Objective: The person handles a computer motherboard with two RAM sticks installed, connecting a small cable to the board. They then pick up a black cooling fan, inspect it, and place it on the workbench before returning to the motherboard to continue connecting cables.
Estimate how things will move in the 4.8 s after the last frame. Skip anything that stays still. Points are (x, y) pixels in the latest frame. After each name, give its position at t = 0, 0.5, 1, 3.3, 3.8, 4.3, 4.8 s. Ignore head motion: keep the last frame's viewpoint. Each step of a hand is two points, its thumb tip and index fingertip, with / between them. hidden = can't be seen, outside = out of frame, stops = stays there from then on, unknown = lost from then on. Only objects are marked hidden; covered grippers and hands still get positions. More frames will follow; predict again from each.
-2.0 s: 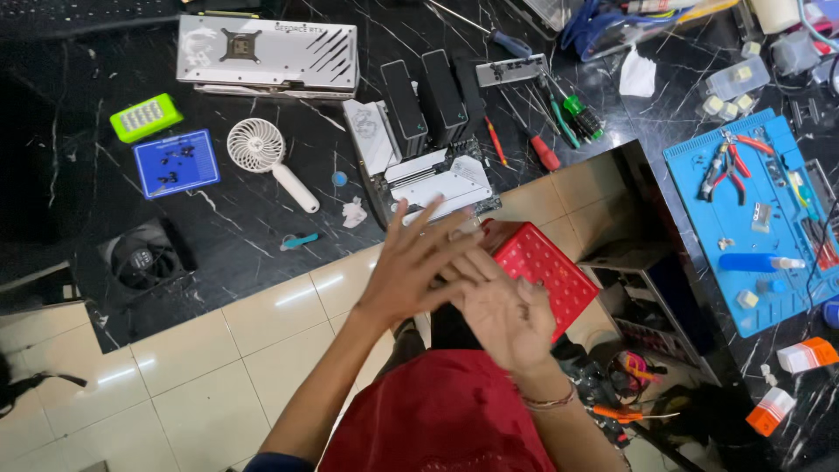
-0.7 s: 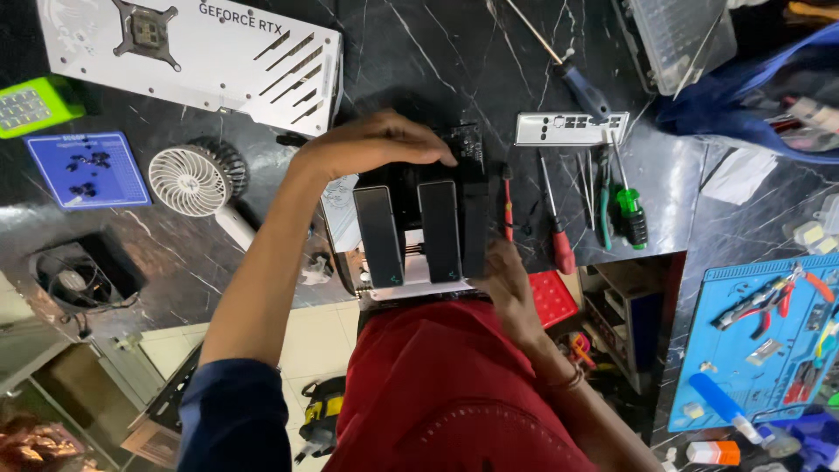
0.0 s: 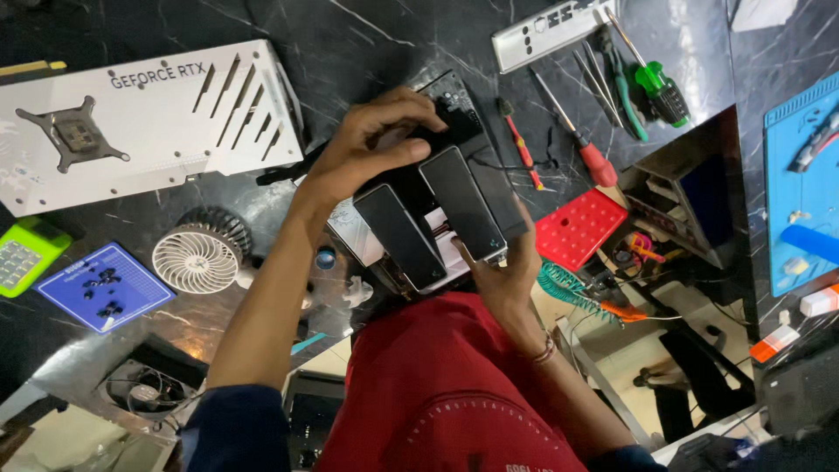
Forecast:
black cooling fan: (498, 197) (499, 192) (496, 189) (506, 224) (505, 215) (502, 212) (498, 201)
left hand: (429, 154)/(443, 133) (436, 182)/(443, 138) (425, 170)/(433, 130) unknown
right hand: (457, 241)/(517, 201) (465, 240)/(504, 215) (465, 235)/(486, 224) (460, 253)/(479, 251) (458, 254)/(479, 257) (455, 246)/(493, 248) (455, 237)/(519, 208)

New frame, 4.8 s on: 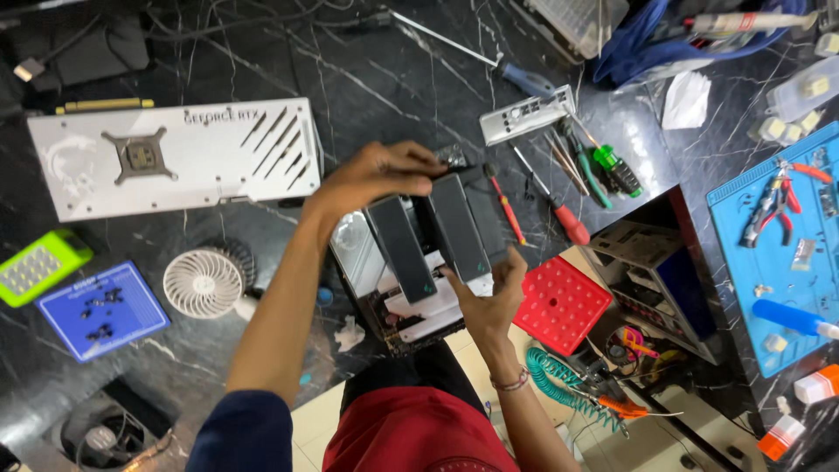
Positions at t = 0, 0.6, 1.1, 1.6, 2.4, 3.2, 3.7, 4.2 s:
left hand: (430, 194)/(442, 175) (428, 187)/(428, 168) (473, 193)/(480, 175) (484, 175)/(488, 166) (509, 196)/(505, 194) (442, 137)/(428, 129) (448, 144)/(424, 146) (438, 137)/(427, 142)
right hand: (447, 275)/(504, 249) (451, 278)/(495, 241) (525, 249)/(516, 198) (550, 190)/(544, 136) (547, 134)/(546, 136) (485, 125)/(484, 111) (452, 133)/(446, 130) (447, 147)/(430, 131)

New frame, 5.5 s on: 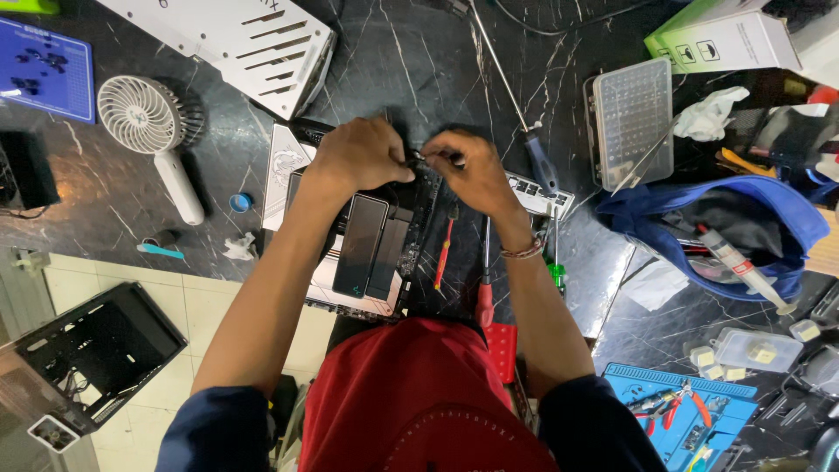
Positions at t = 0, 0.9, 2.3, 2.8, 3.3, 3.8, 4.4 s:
left hand: (418, 174)/(400, 167) (379, 216)/(388, 217) (354, 280)/(337, 270) (355, 286)/(331, 265) (324, 279)/(334, 288) (326, 291)/(338, 293) (319, 295)/(338, 292)
right hand: (424, 159)/(420, 150) (436, 219)/(451, 193) (376, 294)/(378, 293) (381, 297)/(399, 287) (357, 292)/(357, 296) (347, 287)/(346, 293) (360, 283)/(355, 292)

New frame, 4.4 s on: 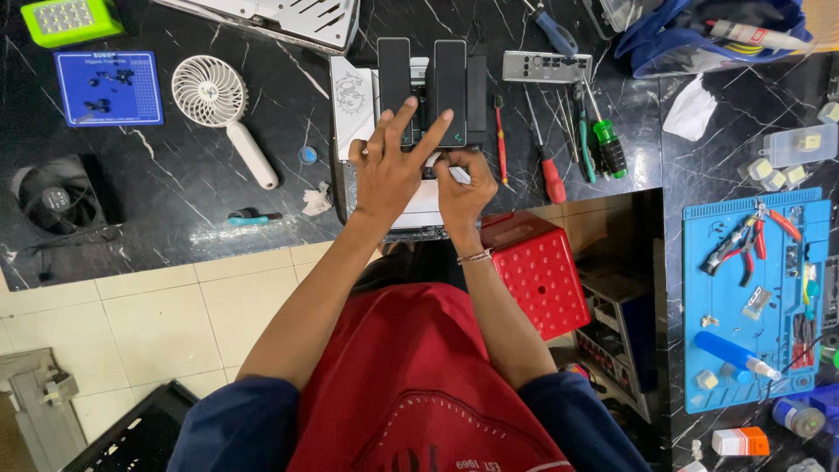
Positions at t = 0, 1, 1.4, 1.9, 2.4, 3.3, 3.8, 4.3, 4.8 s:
black cooling fan: (477, 97) (477, 97) (477, 97) (479, 99) (487, 93) (489, 95) (487, 93) (493, 72) (560, 50)
left hand: (429, 139)/(450, 114) (432, 143)/(449, 115) (431, 148)/(451, 116) (419, 144)/(450, 114) (434, 59)/(458, 13) (444, 45)/(452, 57) (432, 35)/(455, 53) (469, 5)/(478, 24) (491, 41)/(508, 31)
right hand: (447, 157)/(448, 160) (448, 153)/(448, 161) (451, 159)/(449, 166) (457, 155)/(458, 162) (472, 155)/(476, 157) (485, 134)/(508, 145) (476, 135)/(499, 148) (515, 95)/(532, 110) (598, 24)/(629, 40)

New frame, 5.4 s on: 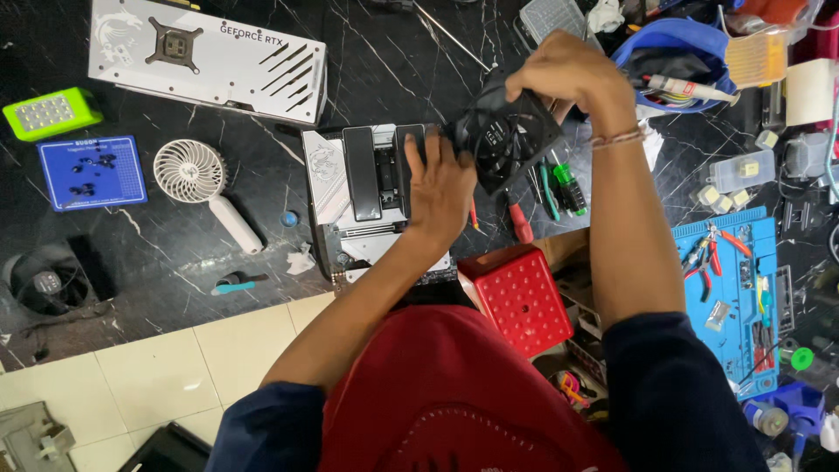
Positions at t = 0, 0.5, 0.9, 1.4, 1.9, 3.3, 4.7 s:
black cooling fan: (506, 135) (484, 144) (468, 144) (452, 164) (456, 169) (450, 174) (505, 41)
left hand: (453, 183)/(459, 160) (457, 195)/(455, 193) (447, 191)/(453, 199) (436, 219)/(436, 225) (434, 223)/(438, 219) (431, 226)/(439, 222) (449, 55)/(435, 31)
right hand: (507, 94)/(538, 97) (466, 107)/(461, 104) (436, 120)/(446, 107) (424, 142)/(425, 140) (428, 130)/(430, 137) (419, 122)/(428, 137) (522, 78)/(560, 36)

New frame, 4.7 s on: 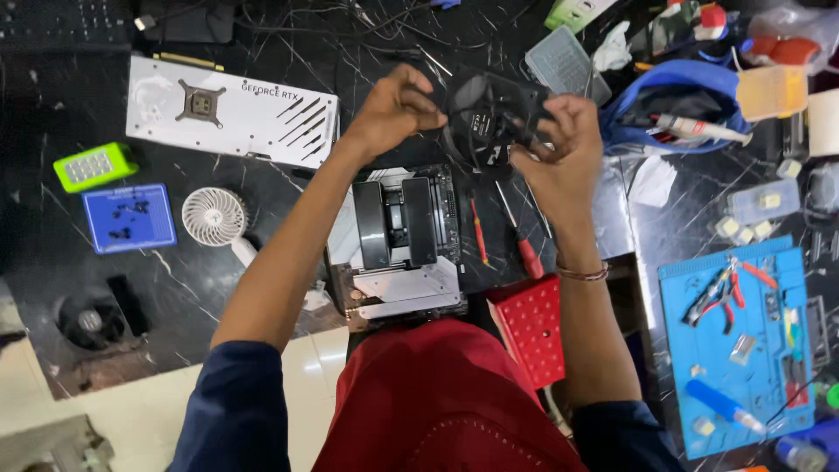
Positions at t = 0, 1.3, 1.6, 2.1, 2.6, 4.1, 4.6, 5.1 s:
black cooling fan: (492, 121) (455, 210) (452, 215) (450, 219) (451, 223) (451, 223) (445, 206) (447, 207)
left hand: (444, 123)/(431, 102) (434, 178)/(431, 174) (440, 173)/(433, 178) (427, 181)/(432, 176) (419, 182)/(424, 179) (425, 165)/(426, 177) (427, 171)/(429, 169) (409, 175)/(424, 172)
right hand: (511, 151)/(543, 117) (442, 254)/(453, 258) (433, 271)/(445, 269) (421, 268)/(442, 269) (414, 262)/(431, 268) (409, 262)/(465, 260) (401, 223)/(455, 183) (406, 226)/(458, 188)

